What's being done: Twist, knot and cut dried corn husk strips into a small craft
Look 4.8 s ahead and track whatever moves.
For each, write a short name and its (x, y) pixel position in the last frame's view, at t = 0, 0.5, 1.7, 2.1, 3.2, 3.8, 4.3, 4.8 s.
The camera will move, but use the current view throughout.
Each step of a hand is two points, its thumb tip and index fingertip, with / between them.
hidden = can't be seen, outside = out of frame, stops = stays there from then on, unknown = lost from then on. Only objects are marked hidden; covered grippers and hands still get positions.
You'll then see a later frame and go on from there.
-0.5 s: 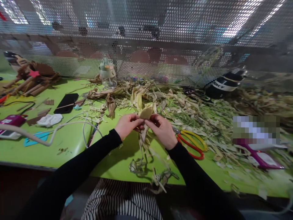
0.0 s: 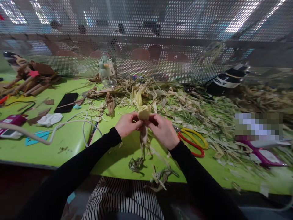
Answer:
twisted corn husk strand with knotted end: (142, 137) (141, 138) (135, 130) (139, 133) (144, 134) (143, 134) (142, 134) (146, 136)
pale corn husk strip: (144, 116) (146, 116) (155, 117) (141, 116) (142, 118) (142, 121) (142, 121) (145, 119)
left hand: (143, 122)/(144, 121) (144, 122)/(145, 120) (140, 111)/(137, 113) (140, 117)/(142, 117) (143, 115)/(141, 116) (143, 115)/(140, 120) (144, 116)/(140, 122) (149, 119)/(144, 125)
right hand: (147, 121)/(146, 121) (146, 121)/(145, 119) (144, 126)/(144, 122) (140, 120)/(144, 117) (140, 123)/(143, 122) (142, 122)/(145, 124) (141, 118)/(145, 118) (146, 115)/(148, 114)

